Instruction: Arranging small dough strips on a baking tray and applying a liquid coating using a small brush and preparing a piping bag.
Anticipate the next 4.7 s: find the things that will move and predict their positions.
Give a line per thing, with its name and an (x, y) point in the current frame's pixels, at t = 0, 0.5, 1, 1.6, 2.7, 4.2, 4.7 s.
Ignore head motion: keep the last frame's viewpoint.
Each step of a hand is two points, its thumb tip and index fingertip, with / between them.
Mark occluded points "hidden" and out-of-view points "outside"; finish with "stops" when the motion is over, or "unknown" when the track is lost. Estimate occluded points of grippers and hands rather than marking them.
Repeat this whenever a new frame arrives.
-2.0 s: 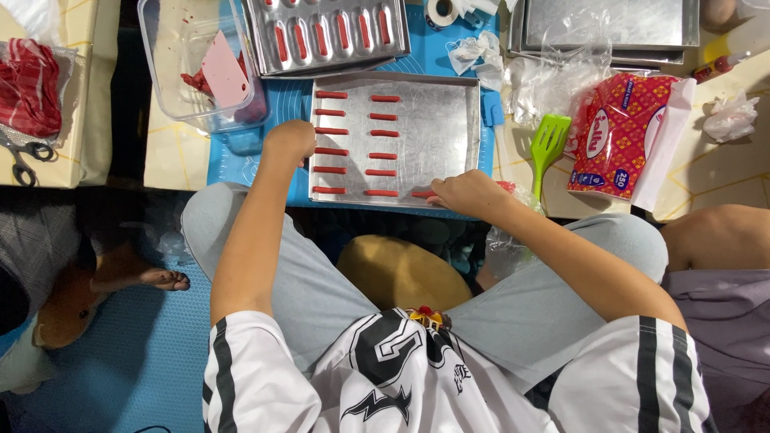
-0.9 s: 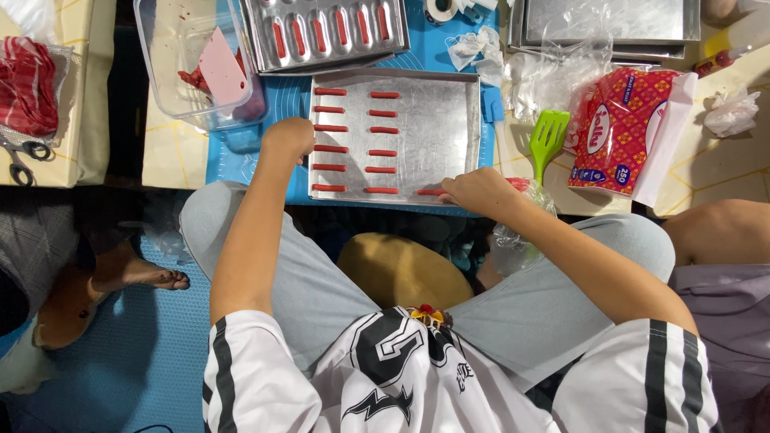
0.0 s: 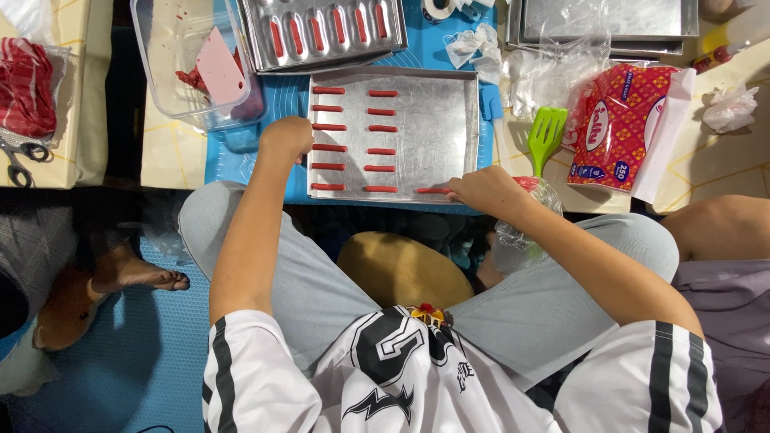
clear piping bag with red dough: (520, 189) (523, 190) (526, 192) (520, 196) (524, 128) (511, 147) (508, 186)
left hand: (302, 145)/(300, 157) (303, 144)/(299, 157) (301, 145)/(298, 157) (307, 137)/(301, 150) (314, 133)/(311, 131) (310, 135)/(307, 137) (312, 132)/(307, 136)
right hand: (450, 193)/(461, 188) (455, 193)/(465, 190) (458, 194)/(470, 193) (470, 172)/(484, 172) (558, 81)/(533, 68) (520, 92)/(509, 99) (468, 163)/(479, 153)

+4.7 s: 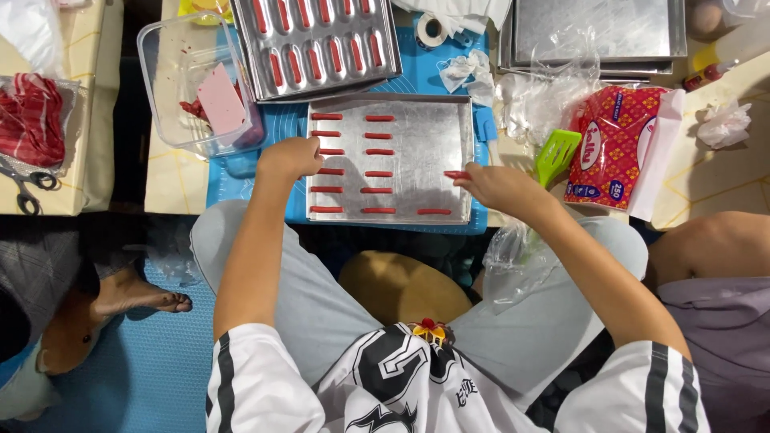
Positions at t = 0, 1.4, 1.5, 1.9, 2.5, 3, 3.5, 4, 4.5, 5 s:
clear piping bag with red dough: (508, 207) (488, 205) (488, 205) (489, 206) (493, 205) (497, 206) (501, 206) (505, 206) (508, 205) (513, 200)
right hand: (467, 186)/(478, 176) (426, 197)/(449, 187) (427, 195)/(449, 187) (429, 195)/(450, 187) (433, 195)/(452, 186) (440, 193)/(455, 187) (449, 192)/(461, 189) (452, 193)/(466, 191) (456, 195)/(468, 190) (463, 181)/(480, 184)

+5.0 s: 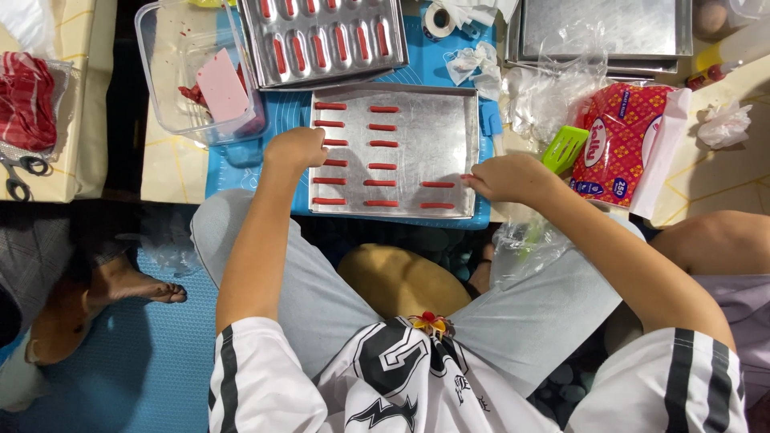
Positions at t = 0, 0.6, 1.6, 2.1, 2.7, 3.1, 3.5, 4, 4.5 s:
clear piping bag with red dough: (517, 197) (509, 183) (510, 178) (508, 178) (506, 181) (504, 182) (491, 190) stops
right hand: (467, 178)/(483, 181) (490, 166)/(492, 164) (484, 145)/(482, 148) (481, 148)/(478, 156) (477, 152)/(473, 159) (473, 154)/(474, 157) (439, 175)/(460, 172) (432, 172)/(455, 168) (433, 173)/(453, 167)

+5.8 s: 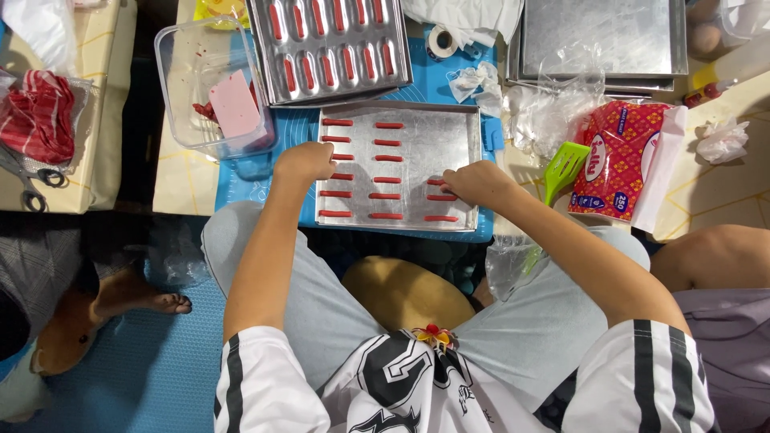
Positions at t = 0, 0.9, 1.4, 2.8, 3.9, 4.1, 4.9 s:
clear piping bag with red dough: (494, 203) (498, 203) (501, 203) (457, 206) (438, 190) (437, 192) (480, 175)
left hand: (329, 164)/(324, 164) (327, 163)/(324, 162) (327, 164)/(325, 159) (435, 205)/(431, 183) (432, 196)/(431, 210) (432, 199)/(431, 211) (430, 174)/(442, 182)
right hand: (457, 188)/(455, 181) (457, 184)/(463, 184) (460, 183)/(468, 185) (471, 139)/(466, 168) (424, 180)/(420, 192) (423, 177)/(429, 199) (484, 170)/(468, 151)

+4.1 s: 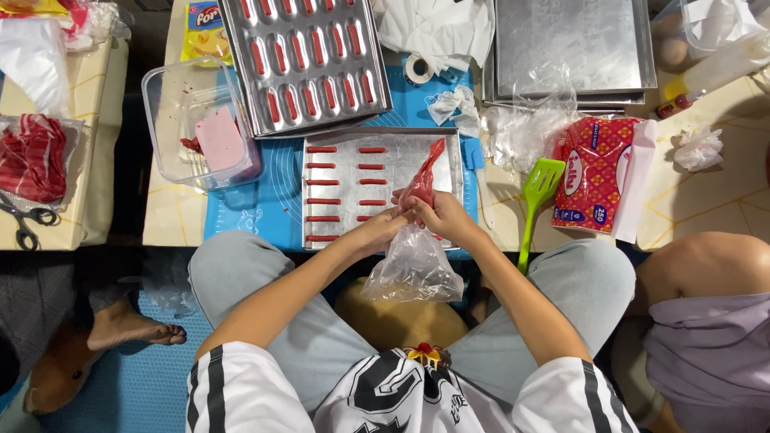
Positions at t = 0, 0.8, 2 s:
clear piping bag with red dough: (417, 207) (460, 188) (452, 203)
left hand: (415, 214)/(414, 225) (409, 190)/(422, 196) (396, 179)/(409, 182)
right hand: (401, 193)/(409, 214) (463, 183)/(447, 166) (453, 182)/(441, 177)

